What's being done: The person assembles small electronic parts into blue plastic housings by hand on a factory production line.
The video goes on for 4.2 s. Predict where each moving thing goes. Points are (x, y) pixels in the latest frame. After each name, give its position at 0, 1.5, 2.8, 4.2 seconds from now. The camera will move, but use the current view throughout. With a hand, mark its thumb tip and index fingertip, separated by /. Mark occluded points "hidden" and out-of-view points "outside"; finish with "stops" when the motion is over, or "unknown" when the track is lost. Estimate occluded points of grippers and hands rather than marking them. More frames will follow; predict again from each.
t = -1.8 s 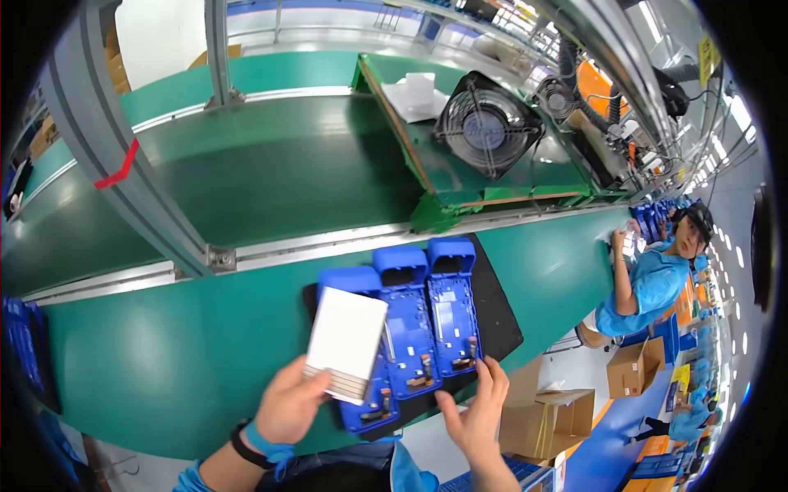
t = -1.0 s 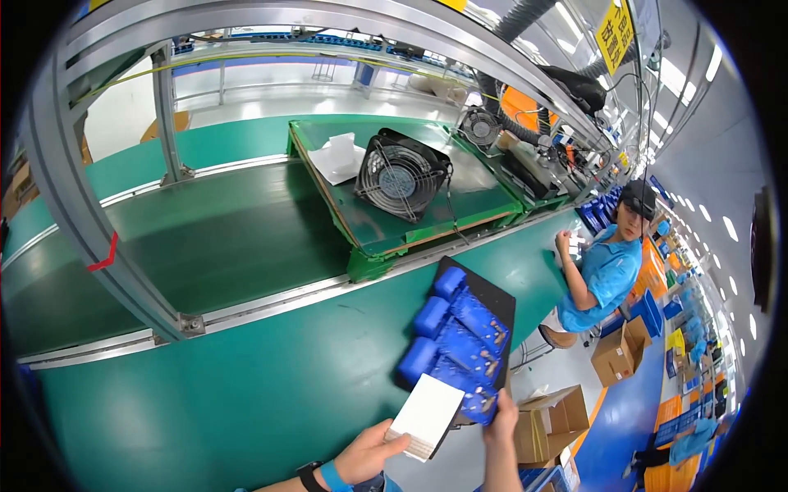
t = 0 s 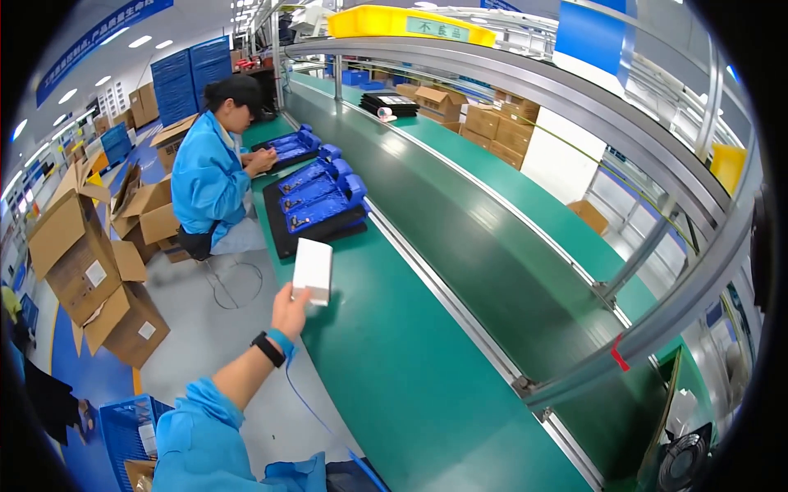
white backing sheets with gray foam pads: (313, 271) (313, 307) (533, 487) (508, 465)
black tray with three blue housings: (316, 199) (324, 210) outside outside
left hand: (311, 292)/(307, 282) (314, 330)/(311, 321) outside (468, 475)/(484, 453)
right hand: outside (341, 258)/(336, 258) outside outside

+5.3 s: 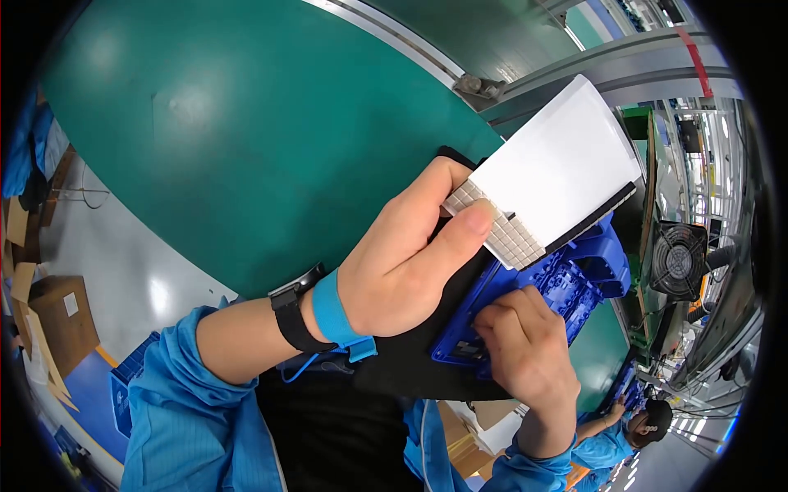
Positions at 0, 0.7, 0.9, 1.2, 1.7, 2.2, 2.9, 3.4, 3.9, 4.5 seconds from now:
white backing sheets with gray foam pads: (550, 172) (541, 175) (539, 177) (544, 182) (552, 188) (549, 191) (547, 191) (569, 310) (567, 312) (515, 232)
left hand: (493, 212)/(490, 208) (491, 214)/(488, 209) (488, 214)/(487, 211) (488, 215)/(489, 209) (481, 245)/(479, 217) (487, 242)/(480, 211) (480, 243)/(478, 216) (502, 358)/(501, 328) (507, 364)/(504, 343) (451, 304)/(450, 276)
right hand: (486, 327)/(493, 322) (488, 331)/(494, 323) (491, 329)/(493, 325) (493, 337)/(497, 335) (497, 352)/(500, 345) (492, 355)/(494, 346) (473, 358)/(477, 341) (529, 356)/(545, 355) (526, 343)/(538, 350) (517, 356)/(526, 354)

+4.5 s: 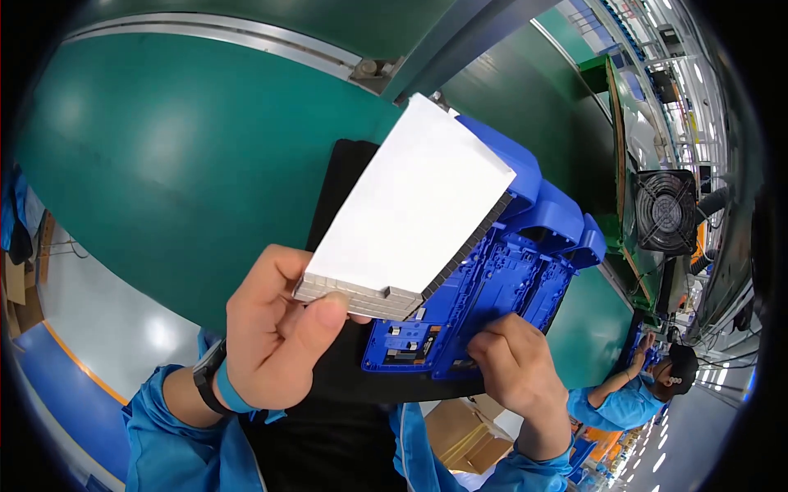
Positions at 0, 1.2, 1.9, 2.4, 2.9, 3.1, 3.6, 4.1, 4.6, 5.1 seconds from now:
white backing sheets with gray foam pads: (406, 215) (411, 216) (420, 212) (418, 211) (464, 277) (486, 312) (497, 314) (439, 257) (350, 232) (352, 233)
left hand: (335, 306)/(339, 276) (340, 308)/(340, 276) (337, 311)/(338, 277) (337, 311)/(337, 275) (396, 360)/(381, 333) (415, 376)/(409, 350) (433, 381)/(426, 360) (368, 349)/(359, 322) (299, 323)/(288, 297) (302, 321)/(290, 292)
right hand: (480, 348)/(485, 346) (480, 346)/(482, 343) (487, 363)/(489, 361) (481, 366)/(482, 362) (491, 373)/(503, 370) (475, 367)/(488, 365) (465, 348)/(475, 352) (541, 351)/(548, 356) (520, 345)/(525, 339) (520, 346)/(523, 340)

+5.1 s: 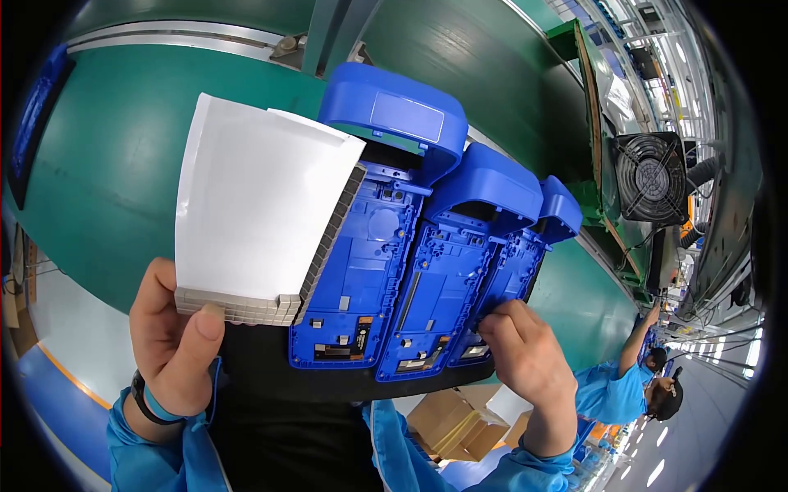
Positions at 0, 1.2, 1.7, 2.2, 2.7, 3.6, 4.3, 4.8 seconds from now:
white backing sheets with gray foam pads: (261, 215) (259, 211) (259, 210) (232, 208) (185, 206) (234, 306) (544, 416) (530, 357)
black tray with three blue housings: (396, 273) (396, 273) (396, 273) (396, 273) (396, 273) (413, 284) (531, 319) (560, 320)
left hand: (208, 313)/(204, 282) (206, 309)/(202, 278) (207, 306)/(203, 276) (186, 307)/(187, 273) (151, 293)/(163, 250) (187, 381)/(198, 254) (506, 427)/(508, 417) (468, 391)/(472, 369)
right hand: (490, 335)/(492, 328) (496, 347)/(501, 343) (494, 346)/(498, 341) (493, 345)/(497, 340) (482, 350)/(490, 341) (507, 350)/(511, 345) (438, 411)/(466, 393) (543, 389)/(552, 377)

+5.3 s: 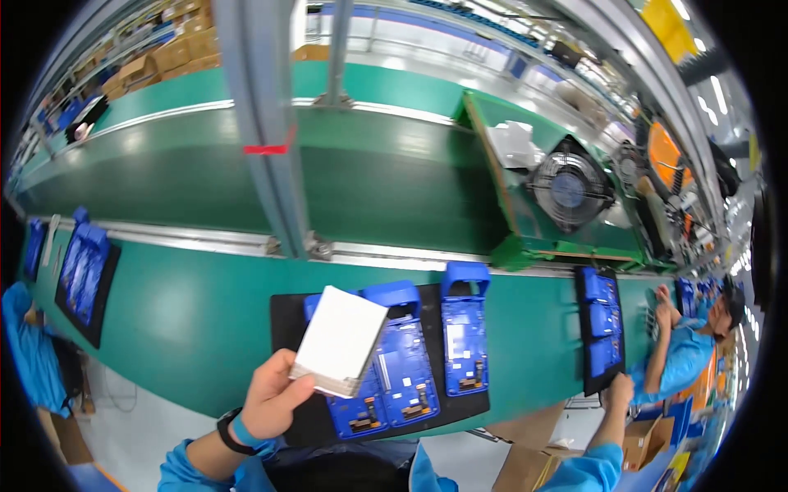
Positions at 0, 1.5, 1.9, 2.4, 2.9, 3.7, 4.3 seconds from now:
white backing sheets with gray foam pads: (339, 341) (273, 312) (257, 304) (260, 307) (257, 311) (263, 314) (325, 345)
black tray with three blue housings: (601, 328) (620, 315) stops
left hand: (312, 380)/(314, 369) (259, 358)/(259, 350) (251, 350)/(252, 337) (256, 353)/(256, 341) (256, 352)/(256, 337) (260, 355)/(260, 337) (314, 393)/(307, 381)
right hand: (616, 370)/(617, 371) (365, 402)/(360, 397) (366, 411)/(359, 405) (367, 412)/(360, 406) (375, 410)/(364, 404) (391, 416)/(377, 408) (386, 409)/(379, 403)

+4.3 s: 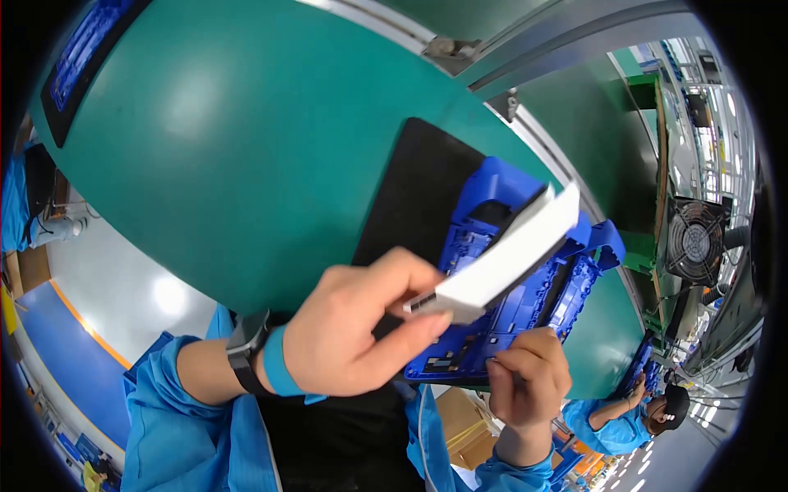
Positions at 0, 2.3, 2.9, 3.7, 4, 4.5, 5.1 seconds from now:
white backing sheets with gray foam pads: (505, 256) (473, 208) (471, 204) (469, 204) (470, 203) (504, 270) (534, 321)
left hand: (442, 323)/(435, 296) (408, 283)/(400, 256) (408, 282)/(397, 253) (408, 285)/(400, 254) (407, 286)/(398, 254) (442, 340)/(433, 316) (479, 377)/(481, 357)
right hand: (485, 358)/(496, 356) (503, 346)/(510, 341) (514, 354)/(519, 349) (510, 362)/(514, 354) (508, 365)/(515, 354) (486, 391)/(501, 357) (488, 359)/(505, 360)

